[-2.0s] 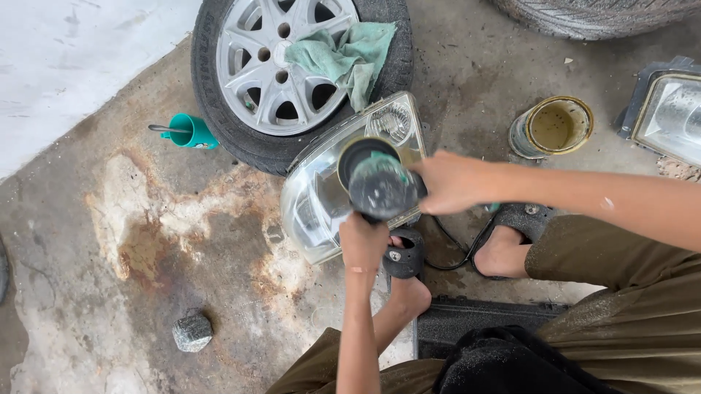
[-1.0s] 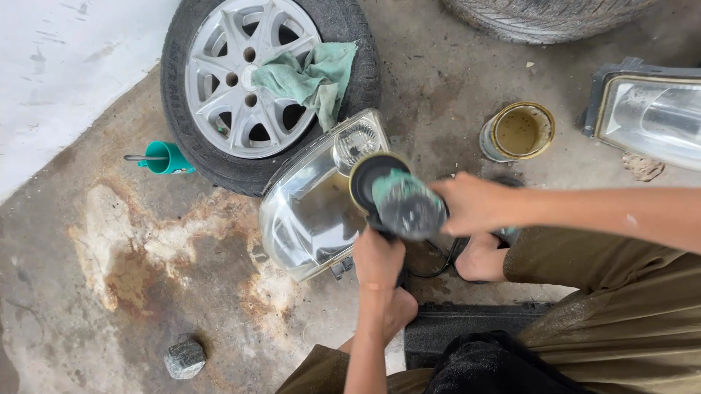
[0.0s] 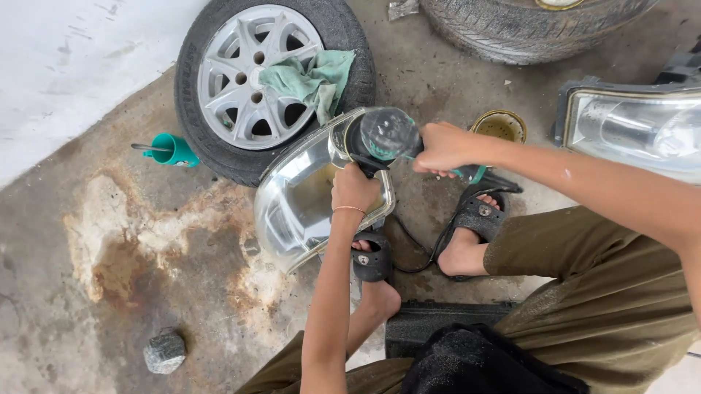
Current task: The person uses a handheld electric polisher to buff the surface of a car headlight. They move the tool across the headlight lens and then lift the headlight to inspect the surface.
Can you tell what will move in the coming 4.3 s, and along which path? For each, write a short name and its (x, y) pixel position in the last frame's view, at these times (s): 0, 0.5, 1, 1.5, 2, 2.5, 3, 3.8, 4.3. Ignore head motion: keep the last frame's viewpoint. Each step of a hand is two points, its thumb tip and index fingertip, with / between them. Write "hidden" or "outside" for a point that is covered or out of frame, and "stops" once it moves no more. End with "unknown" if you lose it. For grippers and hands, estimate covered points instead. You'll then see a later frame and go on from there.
green and black electric polisher: (386, 137) (389, 205) (316, 263) (394, 206) (286, 263) (331, 204) (332, 215) (355, 161) (348, 133)
left hand: (366, 181)/(362, 179) (368, 240)/(366, 237) (315, 293)/(315, 288) (368, 238)/(365, 232) (296, 288)/(296, 284) (330, 237)/(324, 233) (324, 248)/(321, 244) (342, 200)/(337, 196) (331, 177)/(324, 172)
right hand: (425, 168)/(423, 161) (415, 239)/(427, 246) (345, 293)/(338, 274) (415, 247)/(421, 259) (298, 298)/(307, 267) (348, 247)/(357, 237) (357, 249)/(366, 252) (382, 201)/(390, 207) (373, 178)/(382, 181)

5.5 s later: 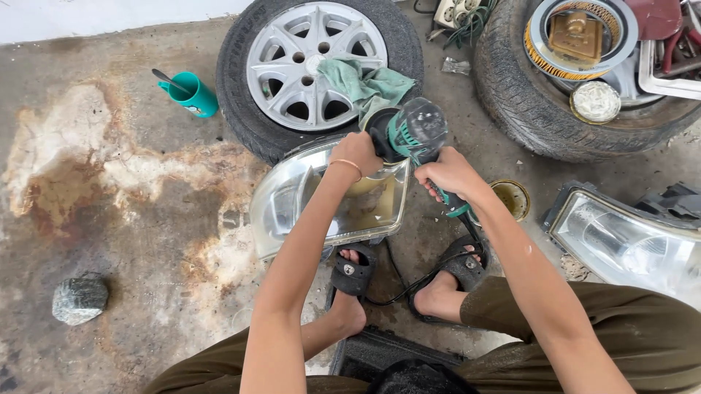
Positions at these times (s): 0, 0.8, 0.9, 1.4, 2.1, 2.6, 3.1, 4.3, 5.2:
green and black electric polisher: (413, 131) (419, 134) (418, 134) (400, 137) (304, 173) (293, 218) (275, 268) (391, 225) (405, 231)
left hand: (375, 163)/(368, 158) (383, 166)/(371, 158) (383, 165)/(370, 159) (365, 172)/(355, 164) (293, 210)/(290, 207) (294, 254)/(292, 252) (285, 290)/(284, 291) (361, 249)/(355, 246) (369, 251)/(366, 247)
right hand: (421, 181)/(421, 181) (426, 183)/(427, 180) (426, 184)/(428, 180) (410, 188)/(411, 184) (332, 210)/(338, 199) (316, 247)/(324, 235) (303, 289)/(305, 268) (405, 257)/(412, 264) (412, 265)/(425, 283)

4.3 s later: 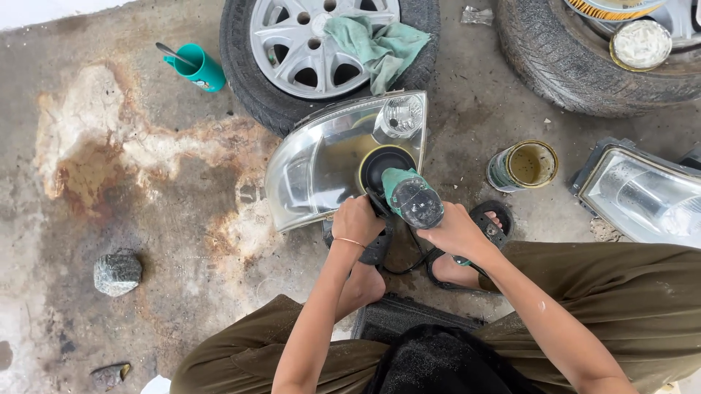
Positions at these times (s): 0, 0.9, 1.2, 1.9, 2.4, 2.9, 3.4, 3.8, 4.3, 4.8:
green and black electric polisher: (407, 194) (423, 199) (425, 201) (419, 208) (429, 247) (451, 287) (427, 280) (426, 269) (446, 256) (433, 254)
left hand: (377, 219)/(371, 217) (385, 221)/(383, 217) (388, 223)/(383, 219) (384, 229)/(381, 225) (396, 266)/(390, 258) (400, 290)/(390, 280) (389, 300)/(381, 287) (392, 276)/(385, 264) (415, 255)/(418, 246) (406, 246)/(412, 237)
right hand: (423, 226)/(430, 233) (430, 234)/(444, 251) (432, 239)/(444, 254) (428, 241)/(439, 255) (436, 286)/(447, 298) (456, 343)/(461, 353) (437, 321)/(450, 334) (428, 306)/(438, 322) (445, 289)/(460, 264) (435, 283)/(447, 257)

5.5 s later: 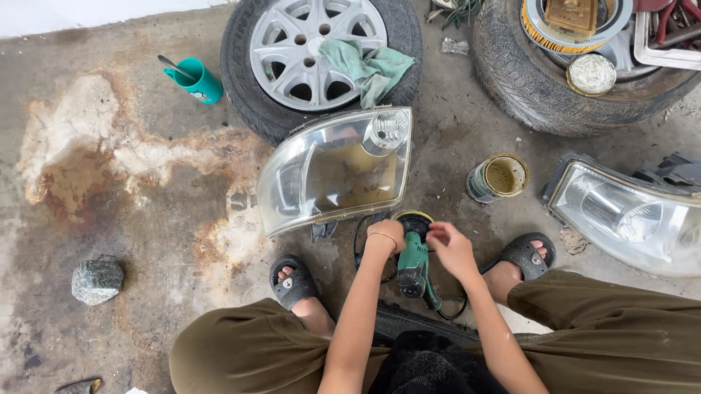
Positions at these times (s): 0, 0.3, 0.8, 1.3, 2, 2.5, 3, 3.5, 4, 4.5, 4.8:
car headlight with yellowish interior: (337, 167) (337, 167) (337, 163) (335, 165) (263, 108) (303, 175) (354, 182) (339, 188) (336, 208) (335, 208) (327, 211)
left hand: (393, 245)/(392, 243) (380, 139)/(376, 137) (345, 117)/(326, 115) (345, 119)/(325, 117) (161, 125)/(172, 144) (232, 228)/(258, 227) (298, 251)/(318, 252) (305, 261)/(324, 257) (307, 266)/(324, 265) (309, 267)/(326, 266) (293, 264)/(311, 264)
right hand: (423, 251)/(427, 236) (406, 216)/(396, 228) (371, 181)/(358, 209) (357, 180)/(348, 206) (287, 125)/(368, 86) (255, 181)/(266, 103) (270, 214)/(253, 162) (277, 221)/(252, 174) (285, 220)/(272, 175) (286, 217)/(279, 175) (284, 214)/(283, 176)

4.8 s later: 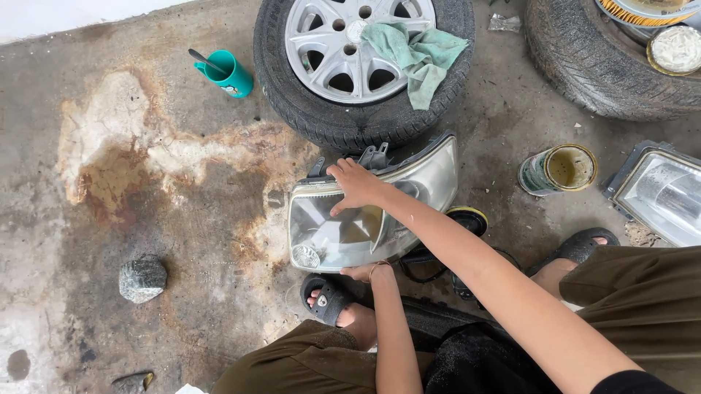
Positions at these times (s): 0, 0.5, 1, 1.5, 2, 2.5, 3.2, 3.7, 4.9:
car headlight with yellowish interior: (370, 210) (368, 216) (372, 216) (367, 218) (375, 213) (373, 205) (365, 144) (405, 154) (425, 167)
left hand: (340, 268)/(355, 265) (335, 270)/(350, 269) (332, 272)/(347, 274) (321, 268)/(326, 279) (398, 168)/(375, 156) (360, 152)/(349, 164) (300, 180)/(316, 177) (366, 200)/(366, 199) (361, 212)/(367, 210)
right hand: (334, 219)/(330, 178) (380, 239)/(396, 202) (386, 246)/(400, 211) (436, 220)/(462, 208) (433, 224)/(429, 241) (418, 217)/(418, 230) (380, 151)/(432, 96) (385, 160)/(412, 95) (405, 164)/(419, 118)

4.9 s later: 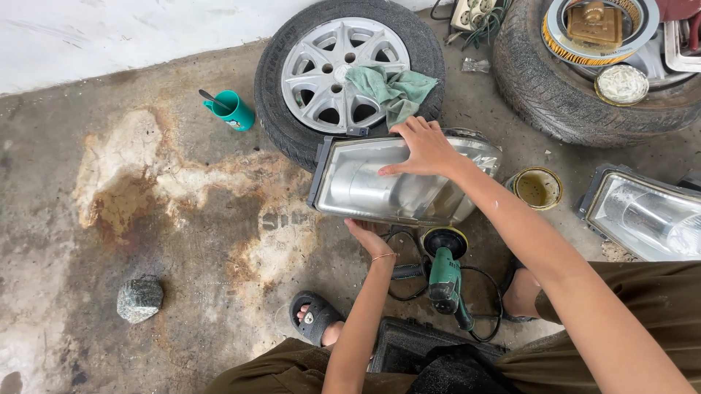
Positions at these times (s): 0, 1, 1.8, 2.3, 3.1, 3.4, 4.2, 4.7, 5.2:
car headlight with yellowish interior: (403, 178) (353, 130) (285, 201) (286, 196) (335, 187) (343, 188) (338, 194) (335, 201) (330, 196)
left hand: (347, 221)/(355, 221) (283, 163)/(289, 166) (218, 199)/(241, 202) (232, 194)/(256, 200) (295, 124)/(297, 153) (309, 117)/(312, 149) (303, 163)/(296, 166) (315, 164)/(308, 168) (316, 180)/(296, 181)
right hand: (382, 173)/(395, 135) (470, 102)/(458, 120) (376, 197)/(377, 200) (419, 211)/(413, 214) (393, 223)/(392, 218) (397, 217)/(396, 215) (370, 222)/(374, 224) (369, 234)/(375, 237) (350, 217)/(368, 187)

